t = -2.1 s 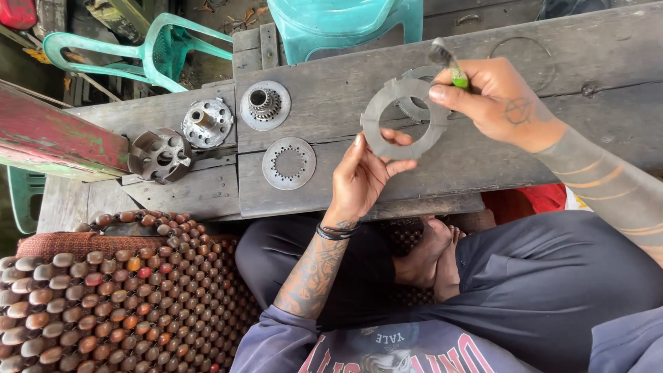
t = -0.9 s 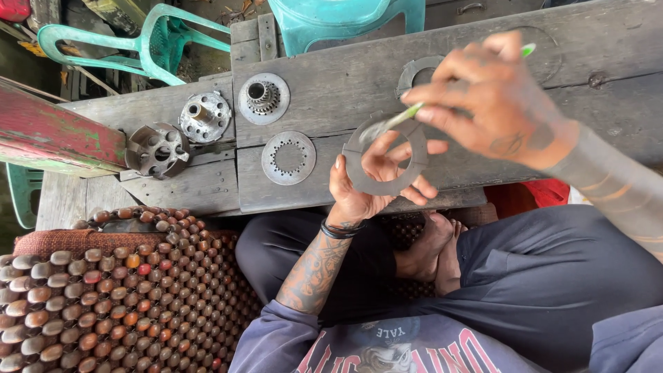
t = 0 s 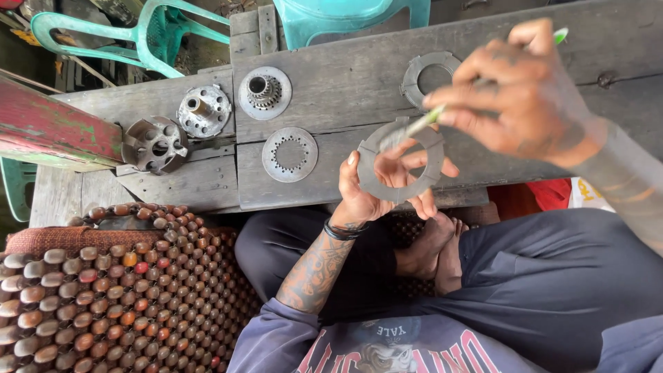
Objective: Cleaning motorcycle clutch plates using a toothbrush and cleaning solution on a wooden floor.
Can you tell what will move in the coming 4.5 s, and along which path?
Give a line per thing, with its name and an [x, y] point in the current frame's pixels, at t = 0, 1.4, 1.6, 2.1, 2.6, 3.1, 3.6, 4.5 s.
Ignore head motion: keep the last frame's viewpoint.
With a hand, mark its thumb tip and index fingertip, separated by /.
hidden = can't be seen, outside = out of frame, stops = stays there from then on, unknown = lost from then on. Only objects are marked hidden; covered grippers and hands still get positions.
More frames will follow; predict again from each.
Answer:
gray tabbed clutch plate: [400, 160] [400, 157] [401, 160] [405, 153] [404, 151] [402, 145] [399, 144] [387, 140]
green and white toothbrush: [456, 99] [475, 73] [463, 90] [436, 121] [441, 104] [442, 109] [449, 116] [473, 118]
left hand: [352, 153]/[430, 129] [355, 146]/[435, 128] [355, 148]/[433, 130] [361, 142]/[428, 130] [362, 138]/[417, 125] [359, 134]/[416, 119] [358, 133]/[413, 121] [342, 129]/[406, 106]
right hand: [440, 102]/[431, 94] [446, 93]/[442, 81] [445, 98]/[441, 87] [416, 133]/[426, 124] [420, 131]/[426, 119] [429, 138]/[427, 126] [437, 148]/[440, 137] [467, 136]/[466, 128]

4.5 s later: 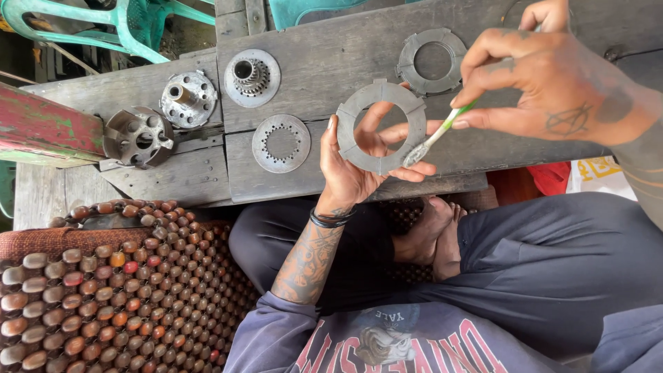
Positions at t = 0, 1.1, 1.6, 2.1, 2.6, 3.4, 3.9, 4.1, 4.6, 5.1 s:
gray tabbed clutch plate: [381, 126] [380, 133] [393, 141] [402, 150] [411, 152] [412, 148] [407, 140] [406, 140] [401, 135] [390, 127]
green and white toothbrush: [471, 102] [474, 65] [470, 61] [466, 66] [460, 71] [439, 93] [426, 124] [427, 128] [433, 113] [439, 110]
left hand: [334, 115]/[401, 90] [333, 123]/[401, 108] [344, 128]/[428, 115] [356, 134]/[437, 124] [368, 136]/[443, 130] [368, 127]/[442, 126] [364, 126]/[427, 117] [365, 127]/[425, 117] [357, 122]/[421, 111] [342, 117]/[408, 104]
right hand: [466, 121]/[464, 113] [464, 89]/[469, 66] [462, 86]/[468, 63] [451, 93]/[460, 70] [445, 98]/[455, 75] [437, 112]/[436, 96] [424, 138]/[422, 126] [428, 140]/[426, 129] [427, 139]/[426, 129] [431, 136]/[428, 124]

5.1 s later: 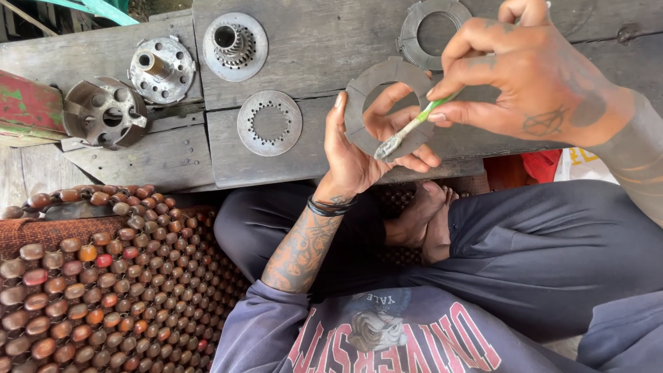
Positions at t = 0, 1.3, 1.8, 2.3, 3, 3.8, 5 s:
gray tabbed clutch plate: [391, 110] [381, 104] [372, 99] [364, 98] [365, 98] [368, 102] [387, 116]
green and white toothbrush: [450, 93] [453, 89] [460, 82] [471, 69] [471, 67] [483, 34] [493, 32]
left hand: [339, 97]/[411, 84] [331, 98]/[395, 74] [321, 96]/[389, 71] [315, 96]/[382, 63] [316, 98]/[381, 55] [317, 95]/[387, 66] [334, 97]/[422, 82]
right hand: [440, 123]/[437, 110] [442, 108]/[448, 95] [448, 100]/[453, 84] [460, 94]/[466, 77] [462, 85]/[466, 69] [460, 78]/[473, 51] [472, 74]/[482, 48]

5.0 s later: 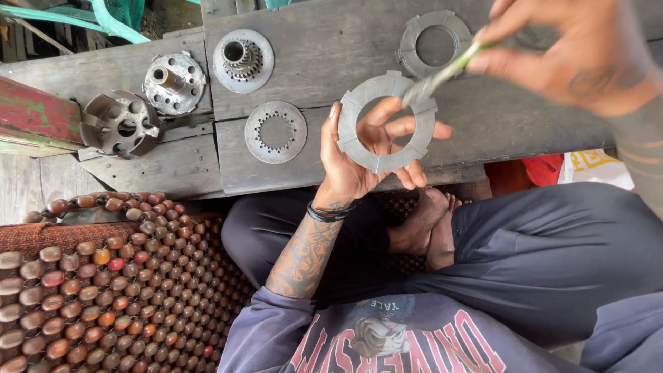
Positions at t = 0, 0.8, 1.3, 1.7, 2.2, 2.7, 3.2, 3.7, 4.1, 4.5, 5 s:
gray tabbed clutch plate: [386, 123] [405, 131] [411, 135] [414, 138] [414, 137] [410, 137] [402, 124] [395, 118] [375, 107] [363, 103] [359, 101]
green and white toothbrush: [484, 42] [479, 34] [459, 56] [458, 63] [473, 41] [446, 77] [434, 114] [438, 111] [453, 85] [446, 100] [468, 65]
left hand: [335, 106]/[419, 91] [359, 113]/[440, 105] [368, 116]/[437, 109] [372, 121]/[434, 116] [367, 120]/[435, 115] [363, 115]/[434, 111] [355, 112]/[415, 101] [346, 104]/[408, 94] [326, 101]/[390, 84] [314, 102]/[373, 77] [314, 101]/[367, 75]
right hand: [466, 82]/[475, 58] [461, 65]/[474, 39] [452, 81]/[459, 59] [450, 88]/[454, 72] [454, 73]/[463, 49] [445, 95]/[443, 77] [432, 126]/[428, 119] [433, 125]/[432, 116] [440, 109]/[444, 99] [443, 114]/[447, 103] [447, 89]/[455, 76]

